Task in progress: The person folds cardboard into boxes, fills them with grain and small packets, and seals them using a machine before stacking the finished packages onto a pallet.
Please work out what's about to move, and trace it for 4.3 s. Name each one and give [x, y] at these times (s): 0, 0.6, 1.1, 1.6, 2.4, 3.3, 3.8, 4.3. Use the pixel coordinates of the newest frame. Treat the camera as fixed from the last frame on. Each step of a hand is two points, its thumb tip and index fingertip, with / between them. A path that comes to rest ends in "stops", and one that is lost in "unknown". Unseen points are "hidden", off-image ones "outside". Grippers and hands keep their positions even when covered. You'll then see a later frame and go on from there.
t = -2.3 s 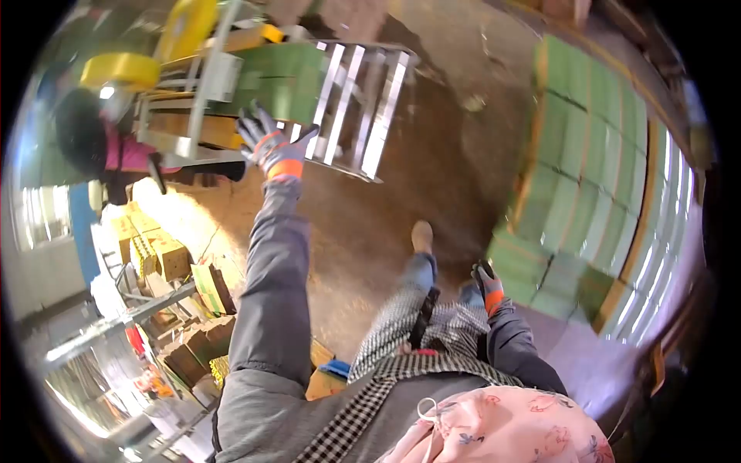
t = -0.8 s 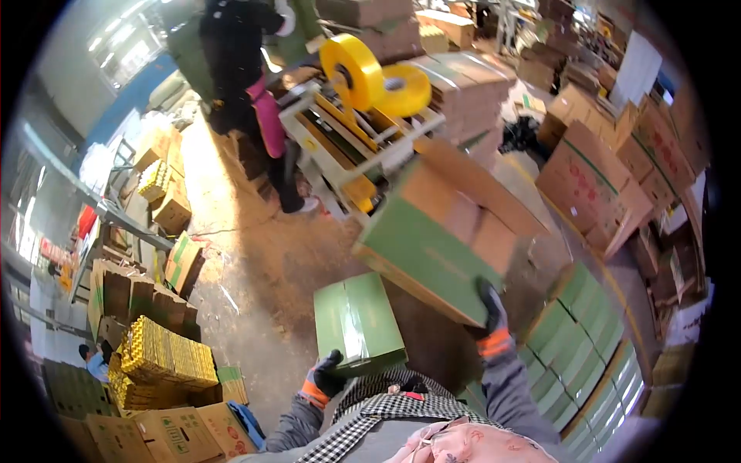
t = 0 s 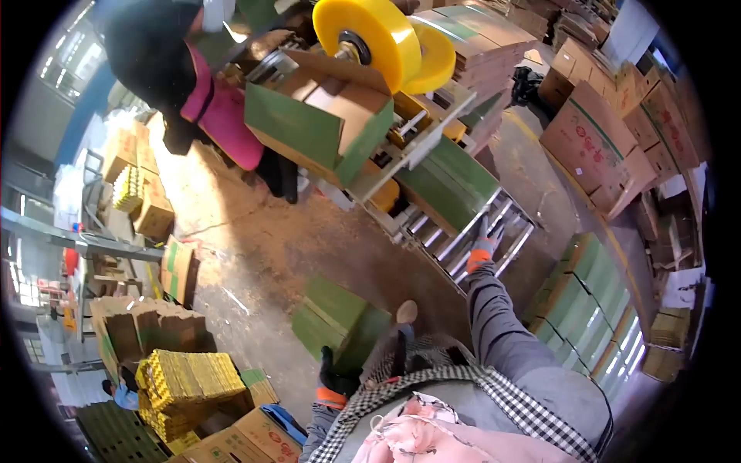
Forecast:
green cardboard box: [339, 322] [435, 342] [502, 386] [513, 388] [534, 406] [534, 406] [534, 406] hidden
green cardboard box: [318, 113] [318, 113] [318, 113] [318, 113] [318, 113] [318, 113] [452, 195] [549, 332]
green cardboard box: [447, 185] [505, 249] [544, 398] [532, 402] [551, 421] [551, 421] [551, 421] hidden
left hand: [326, 352]/[349, 344] [414, 369]/[422, 366] [476, 417]/[476, 396] [504, 396]/[508, 381] [483, 423]/[482, 415] [426, 216]/[430, 216] [463, 219]/[464, 212] [452, 196]/[462, 181]
right hand: [481, 217]/[501, 216] [520, 282]/[532, 271] [522, 421]/[521, 418] [514, 414]/[509, 415] [532, 433]/[529, 428] [513, 361]/[521, 347] [510, 307]/[514, 294] [541, 372]/[528, 359]

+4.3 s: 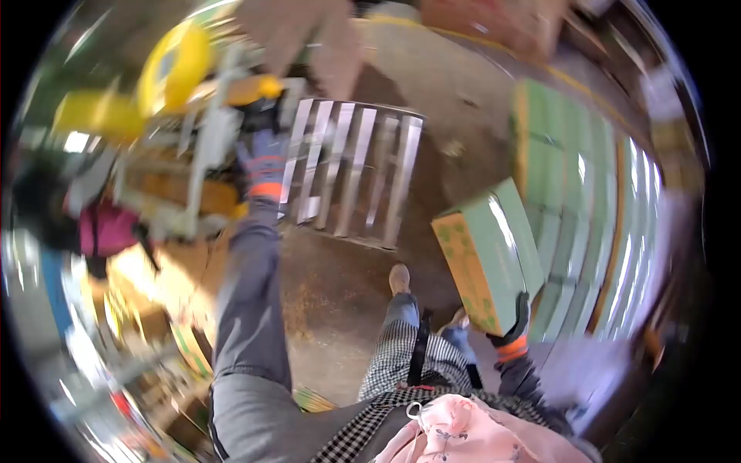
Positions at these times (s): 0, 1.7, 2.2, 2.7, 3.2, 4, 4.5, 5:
green cardboard box: [489, 255] hidden hidden hidden hidden [507, 305] stops
green cardboard box: hidden [285, 165] [293, 171] [399, 250] [606, 330] [642, 331] [640, 317] hidden
green cardboard box: hidden hidden hidden [268, 149] [409, 177] [653, 294] [655, 292] hidden
crumpled strip of tape: hidden [422, 240] [456, 154] stops
left hand: [278, 159]/[278, 136] [344, 233]/[296, 204] [334, 239]/[324, 205] [265, 218]/[261, 211] [387, 219]/[384, 198] [660, 284]/[658, 281] [644, 300]/[650, 288] [556, 282]/[548, 275]
right hand: [525, 294]/[501, 282] [466, 253]/[464, 235] [480, 203]/[484, 177] [443, 280]/[453, 236] [593, 366]/[596, 347] [631, 346]/[632, 341] [633, 332]/[630, 334] [585, 307]/[591, 293]

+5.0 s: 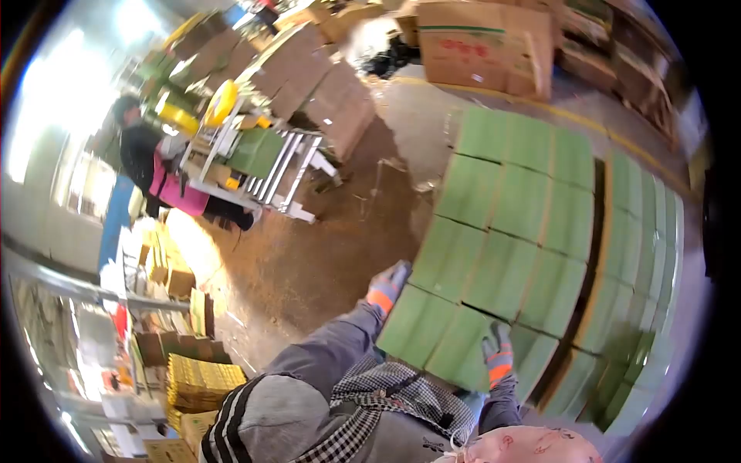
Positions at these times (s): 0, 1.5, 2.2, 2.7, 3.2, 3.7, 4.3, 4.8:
green cardboard box: [256, 152] [506, 349] [595, 402] stops
green cardboard box: hidden [380, 204] [625, 355] [619, 350] stops
green cardboard box: hidden hidden hidden [252, 151] [252, 151] [282, 186] [360, 258] [496, 381]
green cardboard box: hidden hidden hidden hidden hidden [221, 143] [272, 153] [519, 308]
left hand: [405, 273]/[404, 267] [336, 215]/[352, 217] [612, 338]/[627, 320] [479, 322]/[483, 305] [279, 186]/[273, 168] [254, 216]/[254, 194] [262, 166]/[274, 168] [497, 272]/[515, 262]
right hand: [488, 342]/[502, 326] [475, 404]/[503, 391] [571, 421]/[573, 420] [576, 366]/[599, 339] [226, 203]/[220, 185] [289, 190]/[300, 166] [339, 300]/[372, 295] [463, 409]/[478, 406]

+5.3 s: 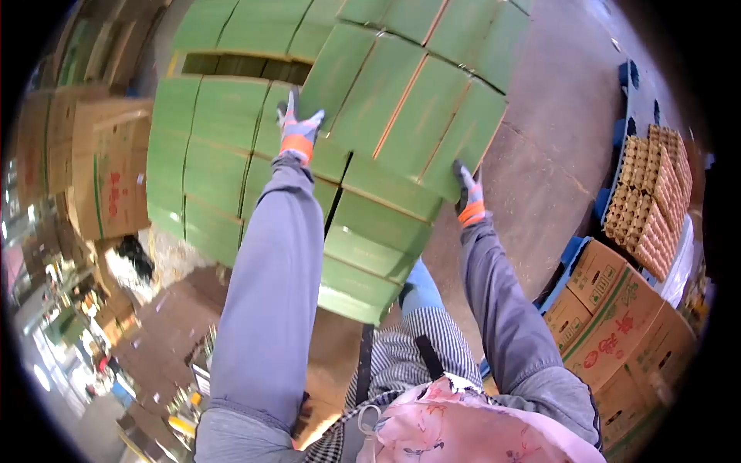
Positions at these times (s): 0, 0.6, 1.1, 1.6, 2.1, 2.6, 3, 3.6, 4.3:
green cardboard box: hidden [218, 426] [217, 415] [277, 416] [310, 232] [324, 189] stops
green cardboard box: hidden hidden hidden hidden hidden [218, 422] [218, 422] [234, 416] [378, 297]
left hand: [322, 114]/[292, 93] [263, 391]/[251, 389] [228, 405]/[218, 411] [310, 440]/[291, 431] [334, 408]/[317, 392] [304, 416]/[299, 404] [238, 423]/[223, 425] [272, 431]/[252, 427] [342, 397]/[332, 380]
right hand: [459, 169]/[471, 154] [345, 369]/[338, 351] [275, 420]/[263, 410] [297, 416]/[296, 395] [334, 264]/[330, 250] [334, 252]/[332, 234] [308, 375]/[309, 368] [248, 393]/[239, 374] [421, 285]/[426, 265]

